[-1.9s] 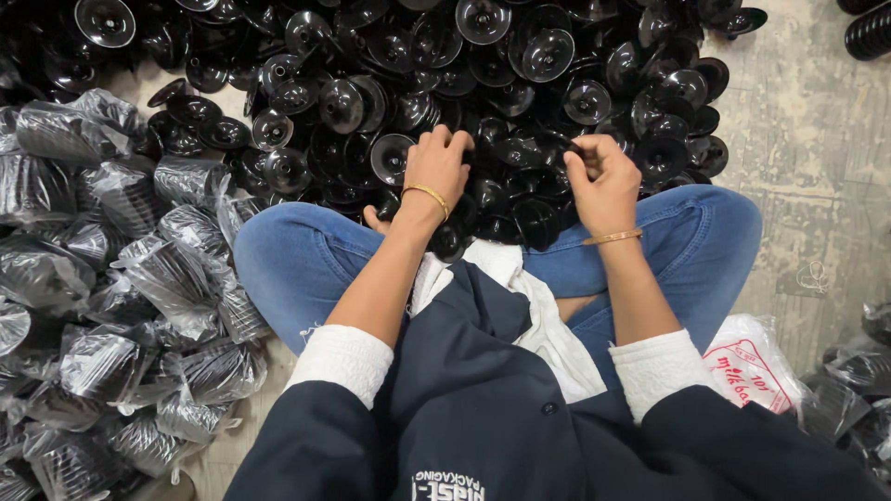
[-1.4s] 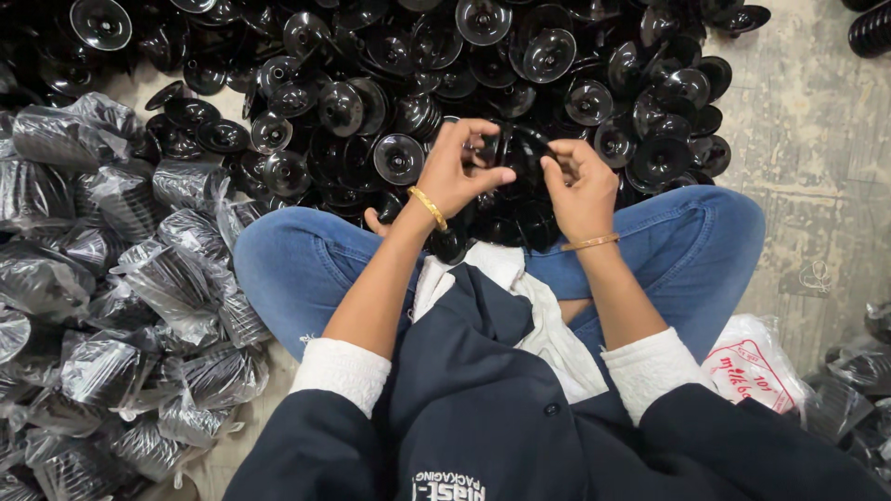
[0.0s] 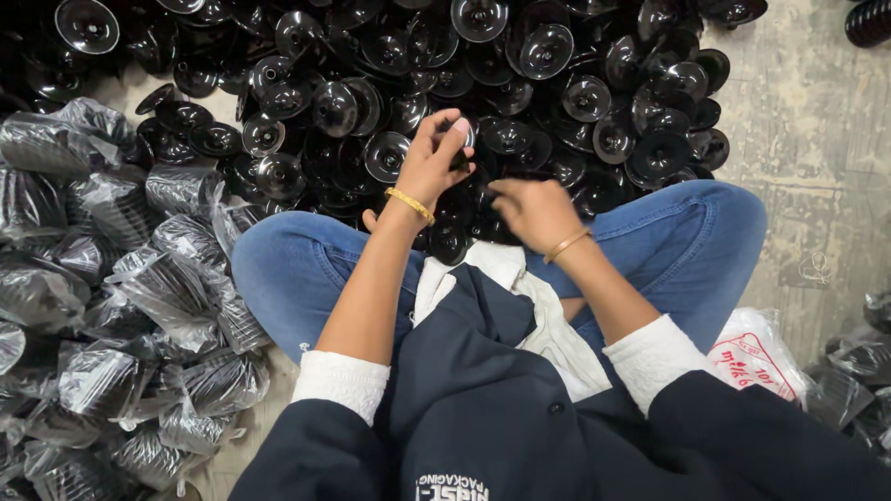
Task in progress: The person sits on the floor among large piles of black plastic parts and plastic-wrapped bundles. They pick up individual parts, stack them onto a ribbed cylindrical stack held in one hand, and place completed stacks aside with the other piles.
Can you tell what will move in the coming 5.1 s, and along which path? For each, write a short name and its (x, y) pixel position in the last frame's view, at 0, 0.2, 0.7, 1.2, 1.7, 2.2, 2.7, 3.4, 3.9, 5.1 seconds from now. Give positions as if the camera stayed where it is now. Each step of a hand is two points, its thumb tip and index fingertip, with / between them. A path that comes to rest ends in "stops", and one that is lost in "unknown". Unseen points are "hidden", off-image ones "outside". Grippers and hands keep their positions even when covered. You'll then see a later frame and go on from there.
ribbed stack of black plastic discs: (454, 143) (474, 157) (453, 148) (466, 161) (411, 132) (477, 144) (471, 150) (482, 159) (473, 152) (462, 139)
left hand: (463, 127)/(461, 115) (472, 133)/(484, 135) (449, 119)/(456, 111) (458, 134)/(470, 130) (401, 103)/(388, 86) (458, 124)/(472, 115) (471, 126)/(476, 112) (477, 135)/(488, 126) (463, 127)/(477, 120) (443, 115)/(458, 103)
right hand: (500, 197)/(498, 177) (516, 154)/(513, 137) (502, 153)/(497, 128) (491, 177)/(480, 154) (445, 164)/(440, 123) (497, 163)/(494, 135) (555, 137)/(552, 109) (514, 172)/(509, 151) (548, 76)/(538, 56) (517, 94)/(514, 61)

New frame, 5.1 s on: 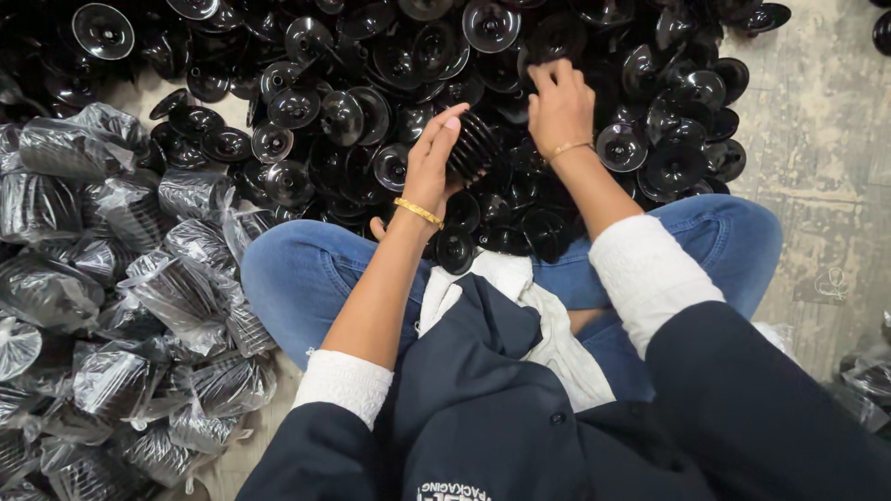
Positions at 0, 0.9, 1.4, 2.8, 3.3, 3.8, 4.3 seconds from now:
ribbed stack of black plastic discs: (472, 145) (479, 161) (470, 151) (467, 140) (492, 159) (500, 169) (503, 169)
left hand: (453, 121)/(468, 109) (461, 129)/(483, 121) (445, 123)/(469, 118) (434, 122)/(452, 116) (461, 134)/(497, 114) (473, 137)/(507, 124) (476, 138)/(508, 126)
right hand: (528, 98)/(526, 65) (521, 179)/(515, 157) (537, 114)/(530, 101) (521, 91)/(513, 77) (540, 175)/(528, 142) (540, 180)/(538, 133) (520, 195)/(538, 136)

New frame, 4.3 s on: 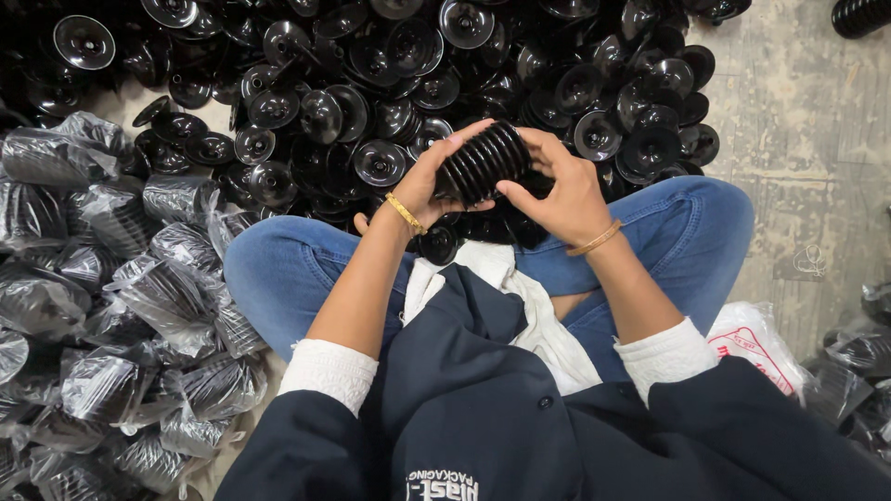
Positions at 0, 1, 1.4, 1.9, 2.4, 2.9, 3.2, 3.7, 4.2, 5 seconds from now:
ribbed stack of black plastic discs: (484, 163) (628, 140) (770, 235) hidden hidden hidden hidden hidden hidden hidden
ribbed stack of black plastic discs: hidden hidden hidden hidden hidden (461, 156) (466, 159) (490, 165) (471, 159) (475, 165)
left hand: (457, 134)/(489, 122) (452, 138)/(503, 139) (435, 138)/(459, 142) (437, 142)/(450, 137) (457, 147)/(463, 134) (487, 164)/(460, 109) (484, 160)/(464, 120) (500, 181)/(482, 120) (500, 182)/(483, 125) (498, 182)/(480, 135)
right hand: (502, 187)/(516, 129) (586, 185)/(652, 130) (740, 227)/(775, 221) (660, 114)/(664, 83) (529, 168)/(528, 154) (535, 134)/(536, 118) (552, 135)/(555, 114) (516, 190)/(514, 162) (556, 130)/(565, 97) (522, 176)/(510, 154)

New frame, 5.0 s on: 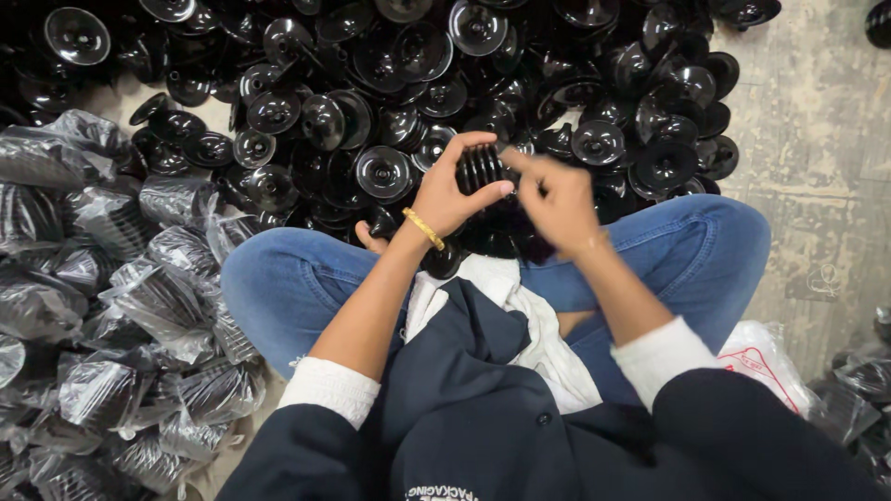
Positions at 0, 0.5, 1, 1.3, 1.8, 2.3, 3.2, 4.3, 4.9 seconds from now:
ribbed stack of black plastic discs: (482, 168) (475, 154) (460, 148) (462, 148) (471, 158) (472, 153) (493, 173) (464, 151) (465, 148)
black plastic disc with stem: (477, 26) (477, 26) (477, 26) (478, 47) (487, 91) stops
left hand: (504, 188)/(487, 137) (497, 170)/(478, 126) (484, 157)/(456, 120) (484, 159)/(458, 115) (489, 167)/(479, 126) (495, 163)/(482, 121) (492, 176)/(503, 130) (472, 146)/(468, 112) (450, 132)/(457, 116)
right hand: (529, 180)/(518, 157) (510, 162)/(510, 144) (511, 83)/(521, 51) (519, 88)/(514, 67) (513, 191)/(500, 159) (606, 127)/(621, 96) (533, 120)/(511, 121) (532, 98)/(547, 93) (509, 158)/(497, 133)

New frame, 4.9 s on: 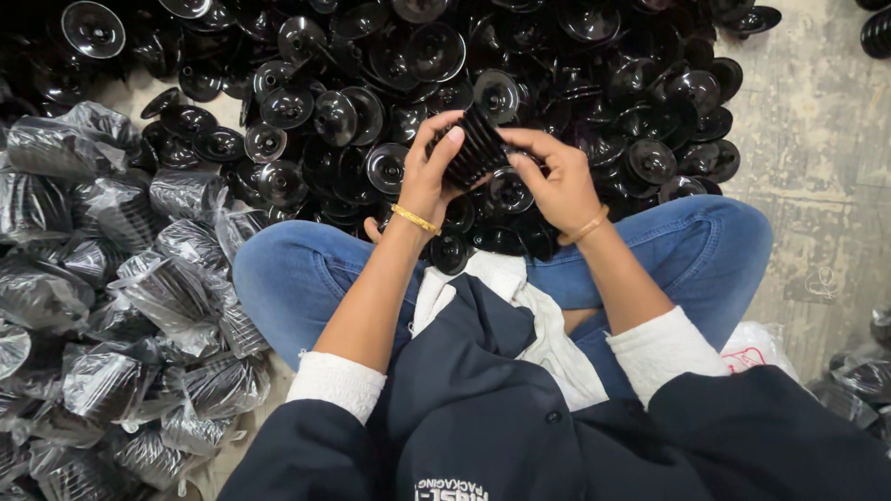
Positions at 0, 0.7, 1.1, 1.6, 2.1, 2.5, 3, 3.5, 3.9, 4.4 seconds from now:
ribbed stack of black plastic discs: (472, 149) (473, 144) (480, 155) (598, 151) (798, 235) hidden hidden hidden hidden hidden
left hand: (458, 133)/(464, 117) (460, 132)/(459, 116) (461, 136)/(470, 126) (475, 159)/(511, 145) (454, 159)/(462, 144) (394, 119)/(401, 107) (412, 158)/(391, 113) (389, 181)/(370, 132) (379, 186)/(361, 136) (374, 190)/(356, 140)
right hand: (515, 159)/(503, 134) (540, 88)/(537, 74) (521, 159)/(511, 135) (573, 195)/(631, 129) (771, 227)/(833, 226) (721, 134)/(765, 97) (824, 113)/(832, 99) outside (879, 125)/(885, 112) outside

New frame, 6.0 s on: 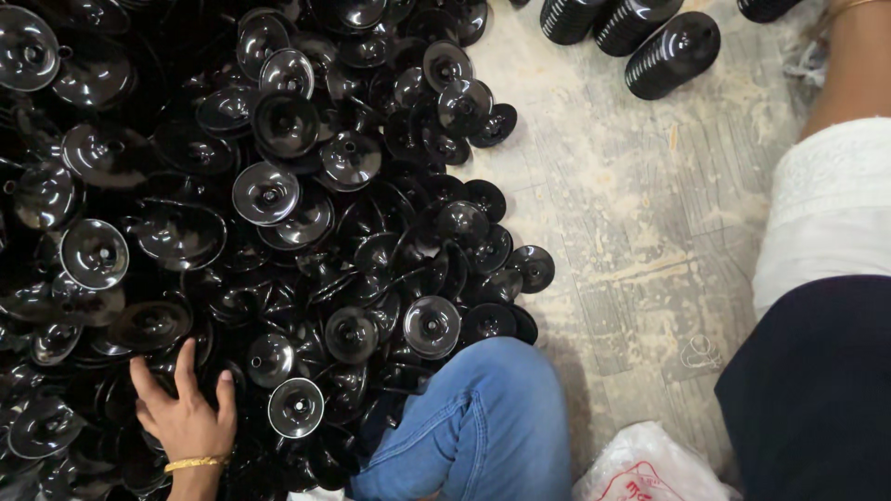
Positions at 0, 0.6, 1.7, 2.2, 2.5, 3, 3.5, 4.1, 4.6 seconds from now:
ribbed stack of black plastic discs: hidden hidden hidden (289, 259) (278, 288) (259, 324) (271, 334) stops
left hand: (229, 376)/(186, 344) (238, 362)/(199, 332) (263, 284)/(242, 262) (310, 268)/(273, 228) (300, 306)/(240, 263) (291, 338)/(230, 293) (309, 346)/(255, 306) stops

